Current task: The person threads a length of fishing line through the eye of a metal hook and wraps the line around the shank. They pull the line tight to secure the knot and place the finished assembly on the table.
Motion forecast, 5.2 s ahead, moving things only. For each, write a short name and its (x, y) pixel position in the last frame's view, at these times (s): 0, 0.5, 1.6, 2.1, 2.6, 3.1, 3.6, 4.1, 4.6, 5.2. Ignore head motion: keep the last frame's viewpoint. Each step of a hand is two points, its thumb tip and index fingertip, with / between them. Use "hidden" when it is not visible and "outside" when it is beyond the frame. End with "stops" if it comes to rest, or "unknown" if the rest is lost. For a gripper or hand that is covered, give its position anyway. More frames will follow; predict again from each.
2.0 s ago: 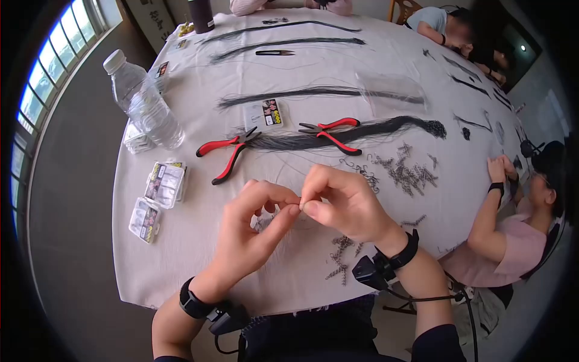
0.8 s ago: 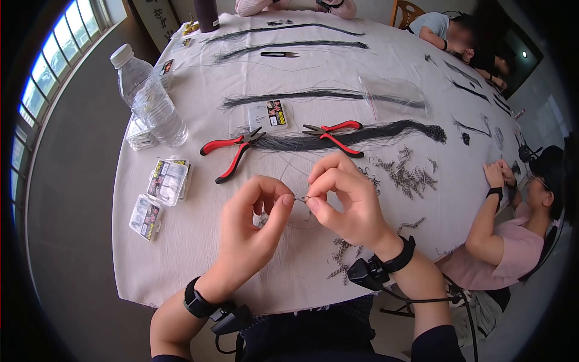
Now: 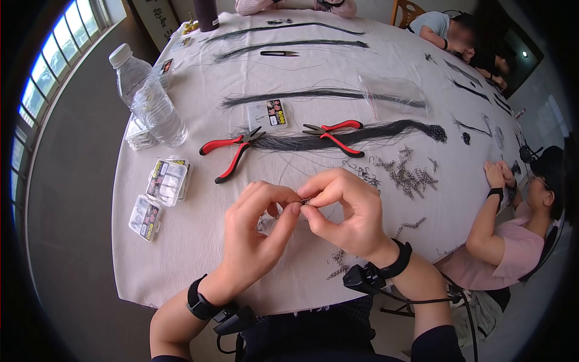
fishing line rig with metal hooks: (303, 201) (299, 198) (301, 199) (295, 197) (291, 200) (293, 194) (293, 195) (292, 194) (296, 196) (295, 207)
left hand: (293, 208)/(292, 202) (294, 204)/(289, 201) (290, 205)/(290, 202) (284, 197)/(281, 197) (282, 195)/(281, 194) (285, 196)/(283, 197) (285, 195)/(285, 197) (283, 194)/(281, 195) (284, 196)/(283, 198) (286, 202)/(281, 201)
right hand: (304, 209)/(316, 206) (305, 203)/(311, 191) (308, 202)/(316, 201) (306, 198)/(302, 195) (295, 216)/(287, 203) (305, 196)/(295, 192) (301, 199)/(288, 194) (295, 205)/(287, 192) (308, 198)/(304, 194) (303, 219)/(309, 211)

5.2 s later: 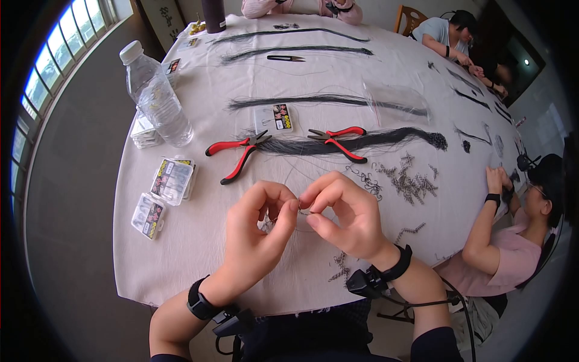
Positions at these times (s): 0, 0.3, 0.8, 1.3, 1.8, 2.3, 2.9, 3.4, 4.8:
fishing line rig with metal hooks: (301, 209) (304, 210) (307, 207) (309, 206) (309, 205) stops
left hand: (293, 204)/(288, 203) (292, 209)/(289, 208) (295, 211)/(291, 208) (298, 210)/(294, 206) (298, 210)/(295, 206) (303, 213)/(304, 209) (302, 212)/(301, 204) stops
right hand: (309, 221)/(315, 214) (312, 215)/(316, 211) (313, 214)/(318, 209) (311, 215)/(320, 209) (315, 206)/(323, 194) (315, 202)/(325, 194) (320, 199)/(323, 191) (322, 194)/(315, 192) (322, 200)/(324, 195)

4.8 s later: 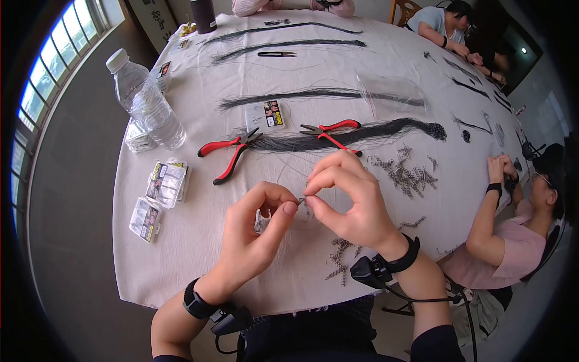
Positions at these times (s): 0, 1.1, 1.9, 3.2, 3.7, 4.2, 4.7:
fishing line rig with metal hooks: (301, 200) (302, 201) (298, 206) (294, 210) (301, 207) (290, 194) (288, 191)
left hand: (291, 207)/(290, 204) (295, 211)/(295, 198) (298, 217)/(289, 207) (285, 215)/(282, 209) (296, 224)/(298, 206) (289, 204)/(289, 197) (286, 201)/(287, 191)
right hand: (313, 197)/(314, 192) (313, 198)/(314, 195) (310, 202)/(306, 200) (303, 206)/(301, 204) (315, 197)/(312, 194) (326, 184)/(324, 180) (303, 206)/(306, 200)

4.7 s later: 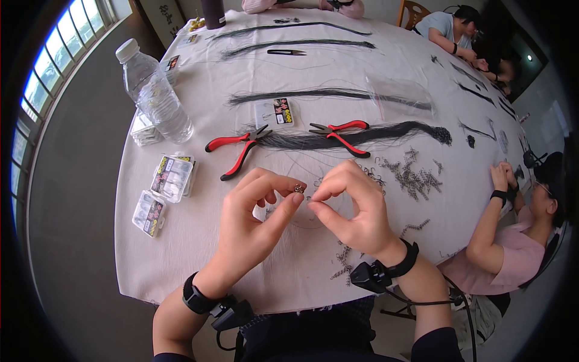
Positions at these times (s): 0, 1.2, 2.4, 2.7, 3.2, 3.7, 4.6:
fishing line rig with metal hooks: (299, 189) (267, 209) (284, 213) hidden hidden hidden hidden
small metal coil spring: (412, 226) (412, 226) (401, 201) (339, 210) (314, 208) (310, 208) (306, 213)
small metal coil spring: (423, 224) (423, 224) (414, 206) (361, 211) (328, 203) (322, 204) (324, 209)
left hand: (296, 199)/(298, 189) (262, 167)/(260, 162) (281, 188)/(281, 182) (314, 220)/(319, 196) (310, 215)/(310, 205) (310, 213)/(305, 205) (310, 219)/(306, 205)
right hand: (314, 204)/(317, 198) (467, 186)/(467, 186) (404, 206)/(407, 198) (349, 217)/(348, 206) (331, 210)/(335, 203) (327, 210)/(332, 201) (329, 215)/(338, 203)

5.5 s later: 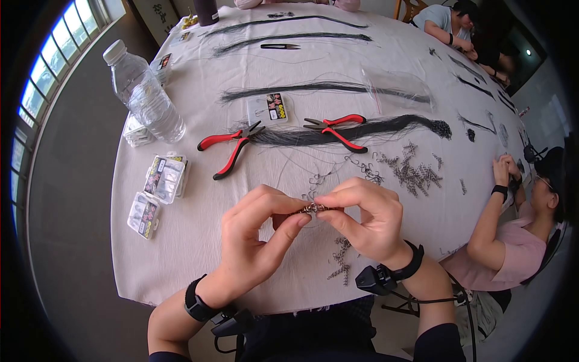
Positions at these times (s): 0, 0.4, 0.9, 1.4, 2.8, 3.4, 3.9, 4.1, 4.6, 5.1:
left hand: (305, 217)/(303, 208) (306, 220)/(301, 203) (307, 217)/(300, 209) (308, 218)/(299, 209) (303, 211)/(305, 201) (297, 203)/(291, 198) (295, 203)/(288, 204) (296, 206)/(291, 201) (295, 207)/(286, 211) (287, 187)/(270, 240)

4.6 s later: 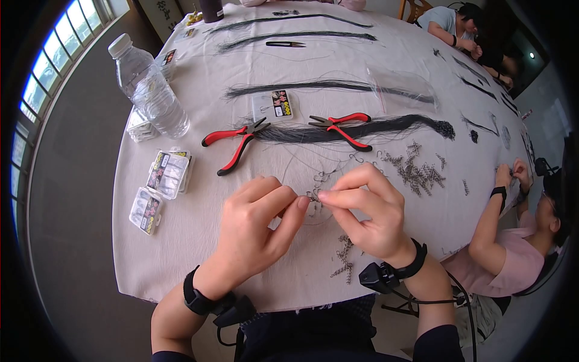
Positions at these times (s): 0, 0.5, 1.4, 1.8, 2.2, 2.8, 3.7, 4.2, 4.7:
small metal coil spring: (308, 196) (307, 210) (295, 192) (290, 185) (278, 186) (285, 177) (294, 186) (294, 185) (304, 192)
small metal coil spring: (318, 198) (321, 203) (337, 188) (312, 243) stops
left hand: (300, 204)/(291, 207) (293, 183)/(275, 237) (324, 227)/(317, 218) (286, 186)/(288, 185) (273, 181)/(273, 188) (283, 184)/(287, 177) (295, 194)/(290, 185) (296, 195)/(290, 187) (305, 204)/(302, 189)
right hand: (331, 201)/(325, 198) (332, 204)/(327, 197) (336, 194)/(339, 182) (324, 201)/(321, 184) (318, 218)/(316, 213) (316, 211)/(314, 204) (325, 202)/(325, 195) (321, 221)/(315, 221) (323, 202)/(330, 188)

